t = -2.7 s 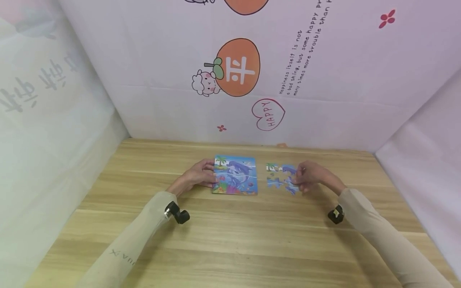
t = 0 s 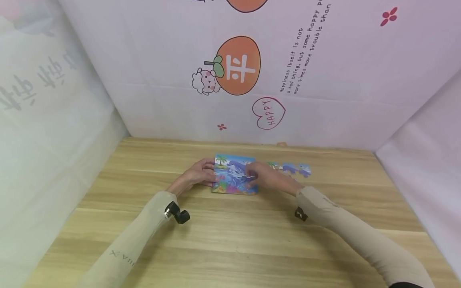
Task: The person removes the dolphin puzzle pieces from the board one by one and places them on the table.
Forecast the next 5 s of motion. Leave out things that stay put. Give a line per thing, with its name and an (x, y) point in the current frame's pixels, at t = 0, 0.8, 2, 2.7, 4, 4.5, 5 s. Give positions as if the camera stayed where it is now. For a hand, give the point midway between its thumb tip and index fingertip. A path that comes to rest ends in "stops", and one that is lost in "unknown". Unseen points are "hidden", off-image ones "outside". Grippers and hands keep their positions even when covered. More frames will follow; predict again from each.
blue puzzle edge piece with dolphin tail: (249, 174) (250, 172) (273, 166) (303, 172) (310, 185) stops
right hand: (252, 183) (252, 179) (280, 165) (307, 170) (319, 183) (317, 184) (315, 177)

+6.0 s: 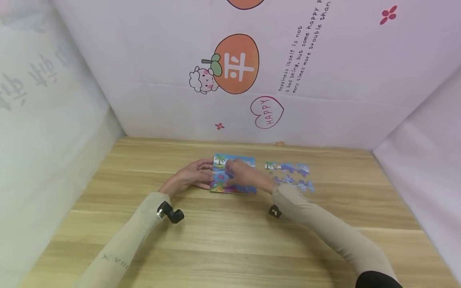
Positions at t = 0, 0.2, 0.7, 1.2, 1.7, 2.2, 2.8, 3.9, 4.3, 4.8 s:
puzzle corner piece with green seaweed: (218, 185) (218, 185) (219, 184) (219, 177) (226, 172) (235, 167) (249, 174) (275, 195) stops
right hand: (228, 179) (226, 182) (226, 182) (226, 177) (230, 172) (240, 168) (254, 170) (283, 195) stops

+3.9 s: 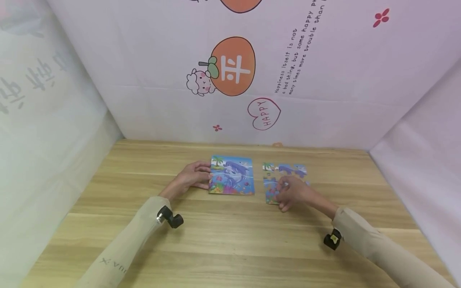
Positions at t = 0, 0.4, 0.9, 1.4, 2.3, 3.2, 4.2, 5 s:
puzzle edge piece with pink coral: (231, 189) (231, 189) (231, 189) (231, 189) (230, 190) (231, 182) (266, 182) (292, 194)
right hand: (280, 196) (279, 196) (278, 193) (252, 182) (232, 189) (237, 182) (272, 179) (302, 193)

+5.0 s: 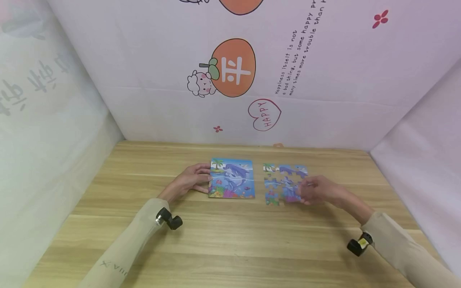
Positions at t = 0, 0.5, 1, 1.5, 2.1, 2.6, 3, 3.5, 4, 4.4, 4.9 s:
right hand: (303, 194) (303, 202) (305, 203) (305, 202) (292, 187) (262, 177) (248, 184) (252, 194) (249, 191) (249, 187) (251, 183)

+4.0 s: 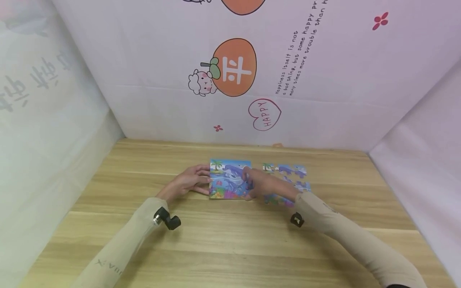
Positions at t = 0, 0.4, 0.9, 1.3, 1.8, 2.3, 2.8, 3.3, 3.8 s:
blue puzzle corner piece with small fish: (246, 192) (248, 190) (250, 187) (263, 185) (290, 187) (310, 200) (309, 201) stops
right hand: (249, 190) (248, 186) (250, 182) (269, 178) (297, 180) (315, 192) stops

